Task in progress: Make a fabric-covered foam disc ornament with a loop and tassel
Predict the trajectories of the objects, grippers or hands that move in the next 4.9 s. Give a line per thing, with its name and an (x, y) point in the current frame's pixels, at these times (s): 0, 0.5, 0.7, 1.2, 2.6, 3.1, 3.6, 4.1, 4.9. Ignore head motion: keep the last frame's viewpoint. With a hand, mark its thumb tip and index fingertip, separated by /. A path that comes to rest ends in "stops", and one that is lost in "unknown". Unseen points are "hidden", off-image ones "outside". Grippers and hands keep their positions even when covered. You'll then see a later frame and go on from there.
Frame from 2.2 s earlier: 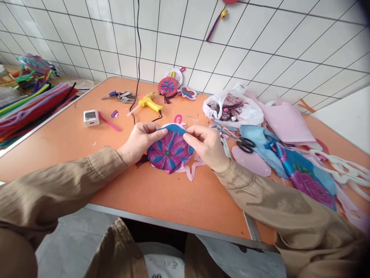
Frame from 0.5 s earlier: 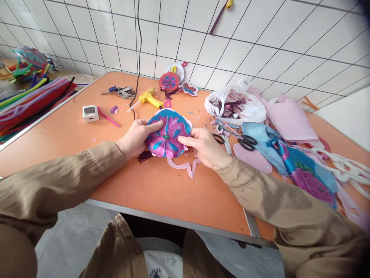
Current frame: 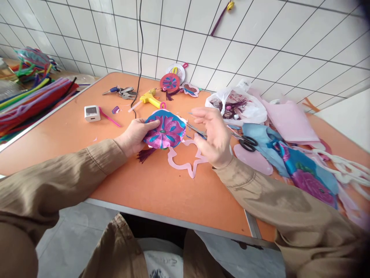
blue and magenta floral fabric circle: (165, 130) (166, 133) (166, 133) (166, 132) (170, 131) (172, 134) (173, 138) (173, 139) (173, 142)
pink foam disc with loop and tassel: (162, 142) (163, 146) (162, 147) (162, 147) (168, 152) (170, 155) (173, 161) (176, 164) (177, 165)
left hand: (161, 122)/(160, 125) (165, 128)/(164, 131) (165, 127)/(164, 130) (165, 127)/(165, 131) (171, 119)/(164, 127) (174, 121)/(164, 132) (177, 124)/(167, 136) (176, 125)/(168, 135) (180, 130)/(170, 137)
right hand: (190, 138)/(187, 118) (175, 138)/(176, 148) (175, 139)/(179, 150) (176, 140)/(176, 144) (176, 137)/(179, 142) (179, 134)/(182, 136) (183, 131)/(190, 139) stops

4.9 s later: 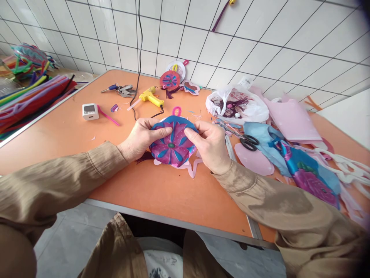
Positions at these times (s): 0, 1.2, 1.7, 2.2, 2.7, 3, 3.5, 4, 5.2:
blue and magenta floral fabric circle: (173, 141) (185, 136) (176, 139) (177, 143) (178, 139) (181, 139) (179, 140) (170, 126) (185, 131)
pink foam disc with loop and tassel: (176, 165) (149, 124) stops
right hand: (184, 129)/(189, 139) (186, 126)/(188, 134) (180, 130)/(183, 134) (177, 135)/(183, 133) (180, 134)/(185, 132) (183, 133)/(185, 131) (182, 133)/(187, 132) (198, 115)/(201, 130) (181, 136)/(180, 131)

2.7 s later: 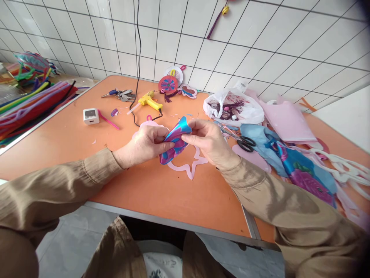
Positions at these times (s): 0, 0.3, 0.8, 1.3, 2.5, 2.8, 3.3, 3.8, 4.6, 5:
blue and magenta floral fabric circle: (176, 141) (178, 142) (177, 143) (169, 129) (182, 134) (184, 133) (182, 137) (181, 135) stops
left hand: (178, 145)/(172, 149) (180, 148)/(175, 152) (182, 141)/(172, 147) (168, 131)/(159, 142) (168, 144)/(166, 150) (178, 141)/(178, 145) (181, 144)/(176, 147) (181, 141)/(176, 144) (188, 150)/(180, 147) (184, 142)/(177, 147)
right hand: (178, 137)/(183, 135) (180, 136)/(182, 134) (180, 136)/(185, 134) (195, 119)/(198, 132) (179, 139)/(177, 134) (180, 140)/(181, 140) (181, 143)/(180, 145) (180, 141)/(178, 140) (182, 142)/(187, 146) (177, 139)/(185, 145)

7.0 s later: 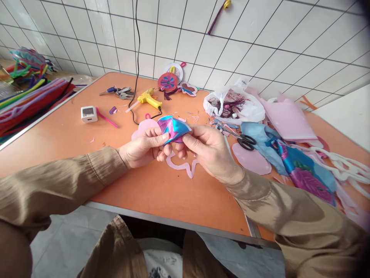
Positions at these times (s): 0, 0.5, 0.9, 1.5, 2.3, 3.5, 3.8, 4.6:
left hand: (174, 135)/(171, 147) (175, 129)/(169, 138) (179, 133)/(173, 140) (179, 135)/(175, 142) (179, 137)/(177, 142) (179, 137)/(174, 144) (181, 137)/(178, 141) (182, 142)/(175, 141)

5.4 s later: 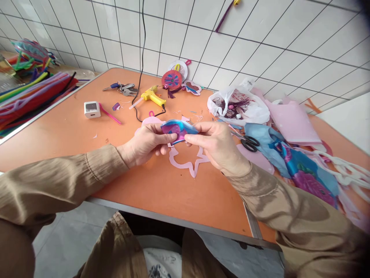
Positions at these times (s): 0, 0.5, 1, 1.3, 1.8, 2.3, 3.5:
blue and magenta floral fabric circle: (179, 130) (177, 133) (175, 133) (173, 135) (173, 134) (174, 134) (168, 130)
left hand: (184, 138)/(176, 139) (184, 141)/(182, 136) (189, 143)/(180, 140) (185, 138)/(178, 135) (185, 137)/(179, 135) (189, 141)/(178, 141) (179, 136)/(173, 132)
right hand: (182, 136)/(188, 142) (181, 138)/(186, 144) (178, 142)/(182, 144) (182, 130)/(187, 136) (199, 117)/(185, 138) (180, 141)/(186, 144) (212, 139)/(201, 123)

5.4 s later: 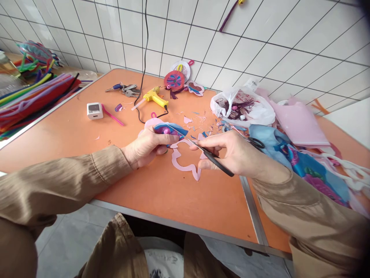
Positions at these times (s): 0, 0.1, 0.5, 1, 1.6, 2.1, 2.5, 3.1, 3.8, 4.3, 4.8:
left hand: (185, 141)/(180, 135) (184, 141)/(178, 136) (184, 141)/(180, 134) (182, 141)/(180, 133) (185, 142)/(176, 138) (185, 132)/(170, 137) (182, 131)/(168, 137) (181, 132)/(168, 137) (184, 137)/(174, 146) (182, 139)/(176, 145) (182, 138)/(179, 144)

